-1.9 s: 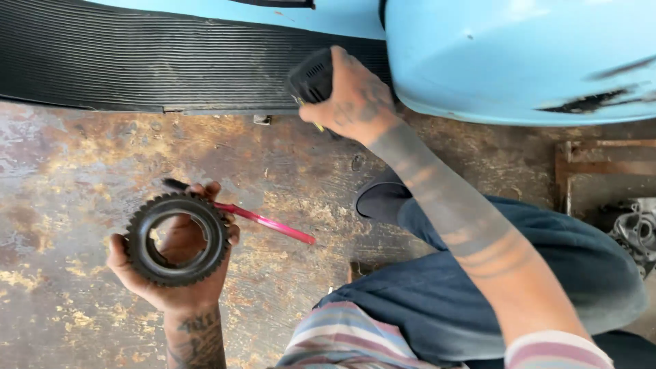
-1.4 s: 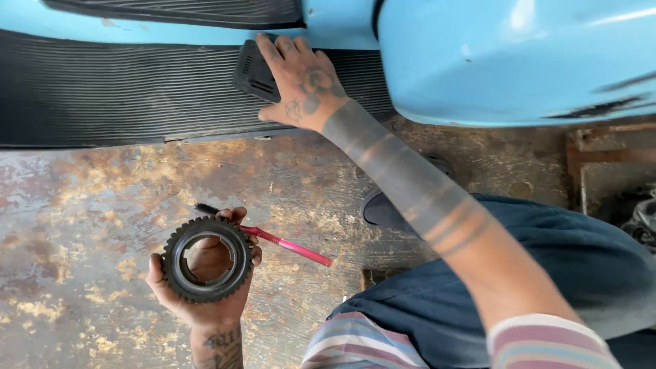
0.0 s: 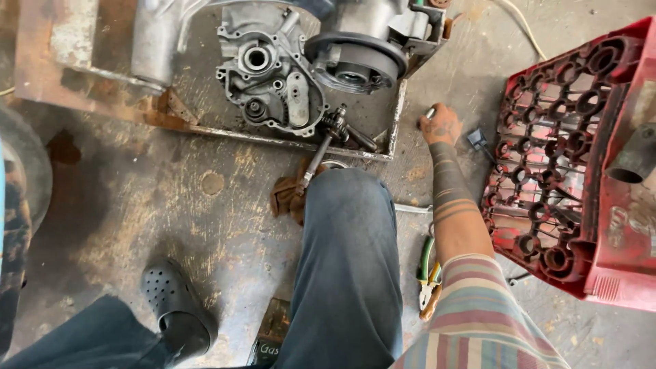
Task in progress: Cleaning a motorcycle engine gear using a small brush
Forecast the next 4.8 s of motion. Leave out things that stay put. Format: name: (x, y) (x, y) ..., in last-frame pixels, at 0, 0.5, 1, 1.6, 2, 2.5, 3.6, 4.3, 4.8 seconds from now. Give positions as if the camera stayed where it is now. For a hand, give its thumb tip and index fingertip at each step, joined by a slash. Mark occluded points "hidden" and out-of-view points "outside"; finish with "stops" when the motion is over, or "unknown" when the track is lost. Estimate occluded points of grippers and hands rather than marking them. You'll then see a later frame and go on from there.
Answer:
toothed steel ring gear: hidden hidden outside outside outside outside (255, 327) (311, 223) (297, 230)
red-handled toothbrush: hidden hidden outside outside outside outside (380, 216) (358, 214) (348, 216)
small metal socket: (430, 113) (449, 141) (397, 158) outside hidden hidden hidden hidden hidden
right hand: (422, 118)/(434, 109) (458, 138)/(456, 138) (409, 168)/(403, 182) outside outside outside (394, 257)/(369, 226) (364, 231)/(359, 221) (355, 230)/(353, 221)

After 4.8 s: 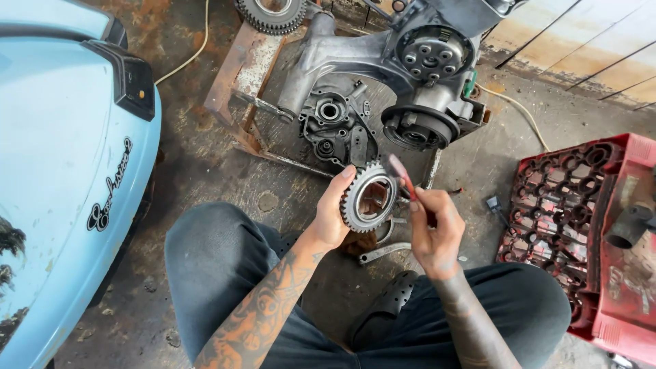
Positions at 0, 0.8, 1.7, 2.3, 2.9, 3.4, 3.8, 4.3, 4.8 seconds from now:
toothed steel ring gear: (369, 197) (365, 199) (364, 208) (330, 181) (343, 189) (349, 198) (354, 204) (357, 210) (357, 212)
red-handled toothbrush: (410, 189) (382, 224) (392, 206) (392, 198) (405, 196) (420, 198) (442, 191) (441, 195) (436, 201)
left hand: (349, 173)/(380, 173) (346, 163)/(386, 176) (357, 161)/(378, 186) (282, 158)/(343, 139) (298, 159)/(368, 149) (313, 166)/(375, 166) (318, 165)/(380, 183) (329, 168)/(381, 193) (326, 166)/(373, 197)
right hand: (412, 200)/(413, 191) (386, 232)/(382, 223) (403, 217)/(399, 207) (406, 207)/(404, 199) (418, 203)/(416, 196) (429, 203)/(425, 199) (450, 195)/(451, 187) (442, 199)/(443, 192) (437, 205)/(438, 196)

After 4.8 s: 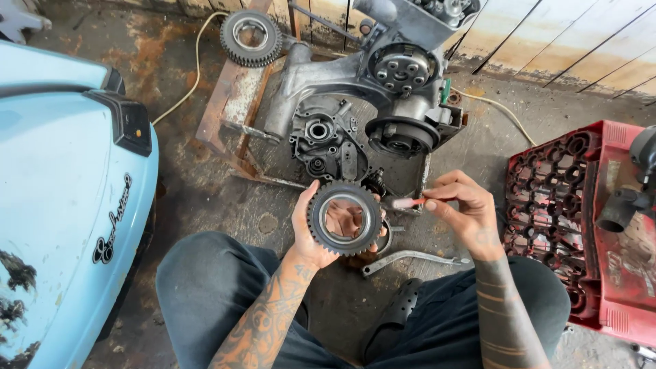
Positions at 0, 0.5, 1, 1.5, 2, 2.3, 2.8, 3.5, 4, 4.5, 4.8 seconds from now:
toothed steel ring gear: (344, 217) (342, 216) (343, 215) (342, 212) (342, 210) (342, 210) (348, 209) (359, 208) (369, 221) stops
red-handled toothbrush: (422, 201) (419, 207) (420, 206) (415, 205) (414, 210) (417, 206) (432, 184) (433, 188) (424, 210) (418, 216) (419, 214)
left hand: (312, 177)/(357, 201) (309, 173)/(362, 202) (307, 171)/(360, 195) (309, 169)/(354, 193) (310, 169)/(349, 194) (310, 170)/(354, 196) (311, 172)/(354, 192) (370, 234)/(367, 174) (386, 245)/(377, 182) stops
right hand: (424, 204)/(424, 196) (425, 209)/(426, 201) (424, 209)/(427, 201) (418, 207)/(423, 196) (417, 211)/(422, 201) (420, 206)/(422, 199) (430, 187)/(430, 180) (446, 175)/(429, 197) (427, 198)/(431, 212) (415, 211)/(432, 210) (412, 211)/(432, 210)

